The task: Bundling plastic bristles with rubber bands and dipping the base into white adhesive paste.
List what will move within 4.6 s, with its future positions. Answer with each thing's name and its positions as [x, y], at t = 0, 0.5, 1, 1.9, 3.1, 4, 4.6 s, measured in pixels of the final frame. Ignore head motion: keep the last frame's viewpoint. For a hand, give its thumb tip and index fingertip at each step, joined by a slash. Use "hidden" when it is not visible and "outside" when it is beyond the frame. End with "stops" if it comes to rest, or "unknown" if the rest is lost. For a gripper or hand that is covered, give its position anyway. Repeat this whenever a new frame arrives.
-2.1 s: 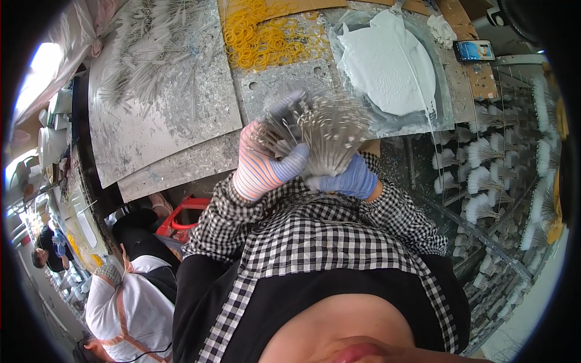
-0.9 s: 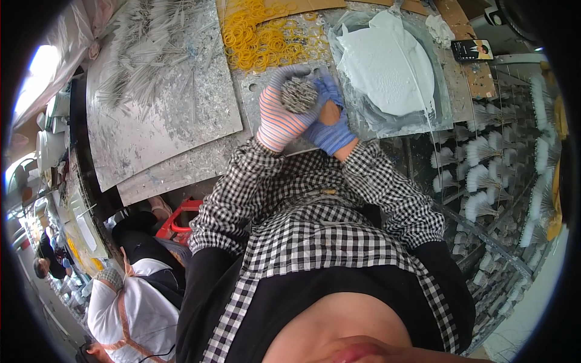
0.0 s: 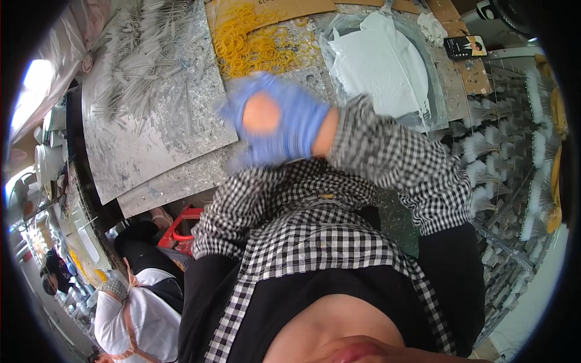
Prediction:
long thin paste-coated spreader rod: [418, 95] [418, 95] [418, 95] [409, 99] [384, 104] [395, 102] [416, 96]
left hand: [320, 125]/[314, 106] [313, 97]/[303, 79] [303, 112]/[297, 98] [292, 111]/[276, 98] [296, 109]/[285, 96] [297, 108]/[288, 95] [299, 109]/[290, 96]
right hand: [234, 168]/[216, 119] [229, 153]/[206, 117] [435, 134]/[442, 124] [434, 164]/[432, 160] [420, 170]/[417, 167] [422, 159]/[418, 156] [433, 150]/[436, 143]

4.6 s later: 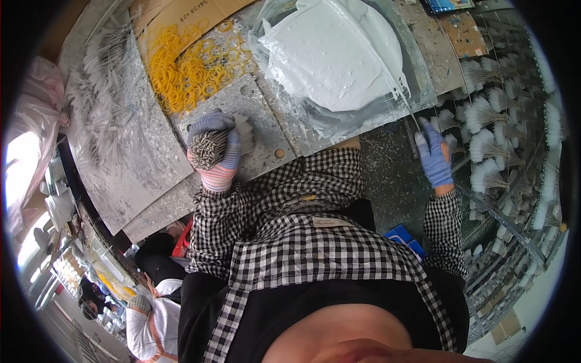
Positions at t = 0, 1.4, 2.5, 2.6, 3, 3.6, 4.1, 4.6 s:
bundle of gray-white plastic bristles: [218, 144] [230, 149] [196, 154] [200, 151] [258, 170] hidden hidden hidden
yellow rubber band: hidden hidden [222, 170] [238, 134] [246, 131] hidden hidden hidden
left hand: [237, 131]/[220, 124] [244, 142]/[230, 135] [217, 150]/[211, 141] [225, 148]/[217, 137] [268, 173]/[253, 157] [242, 178]/[219, 122] [278, 128]/[273, 94] [272, 127]/[266, 92]
right hand: [422, 133]/[425, 122] [204, 81]/[198, 73] [224, 180]/[199, 155] [226, 174]/[206, 128] [226, 100]/[242, 84] [196, 203]/[165, 176] [210, 148]/[202, 122] [207, 165]/[200, 136]

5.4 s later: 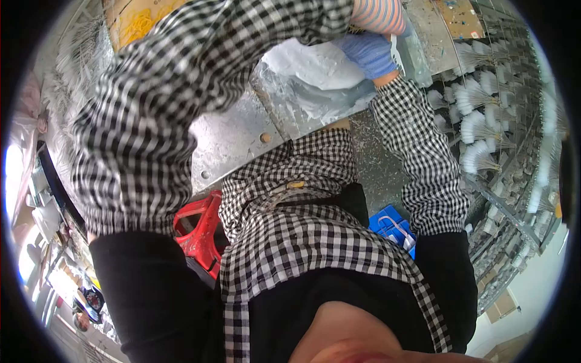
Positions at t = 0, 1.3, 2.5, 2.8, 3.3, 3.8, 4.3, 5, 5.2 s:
bundle of gray-white plastic bristles: hidden hidden [368, 26] [375, 32] [227, 99] [227, 104] [230, 99] [281, 142] [278, 141]
yellow rubber band: hidden hidden [367, 31] [366, 29] hidden hidden hidden hidden [271, 97]
left hand: [379, 11]/outside [414, 36]/[389, 20] [454, 27]/[425, 13] [313, 40]/[335, 62] [239, 110]/[237, 83] [227, 109]/[238, 82] [266, 128]/[240, 94] [258, 121]/[245, 86] [252, 98]/[289, 91]
right hand: [327, 31]/[336, 12] [328, 35]/[336, 20] [322, 33]/[347, 4] [329, 39]/[349, 11] [281, 183]/[262, 183] [287, 178]/[276, 170] [284, 177]/[275, 170] [277, 142]/[257, 93] [287, 141]/[255, 128]

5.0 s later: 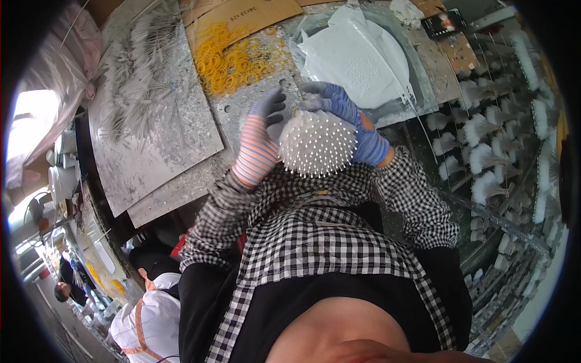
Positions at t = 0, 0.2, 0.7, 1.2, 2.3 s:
bundle of gray-white plastic bristles: [316, 141] [314, 140] [307, 112] [315, 82] [376, 70]
yellow rubber band: hidden [312, 105] [304, 76] [310, 55] hidden
left hand: [298, 126]/[290, 99] [299, 101]/[324, 106] [319, 96]/[323, 91] [332, 76]/[327, 59] [367, 60]/[388, 49]
right hand: [313, 141]/[302, 101] [320, 143]/[301, 121] [337, 117]/[333, 97] [338, 114]/[340, 99] [358, 74]/[365, 65]

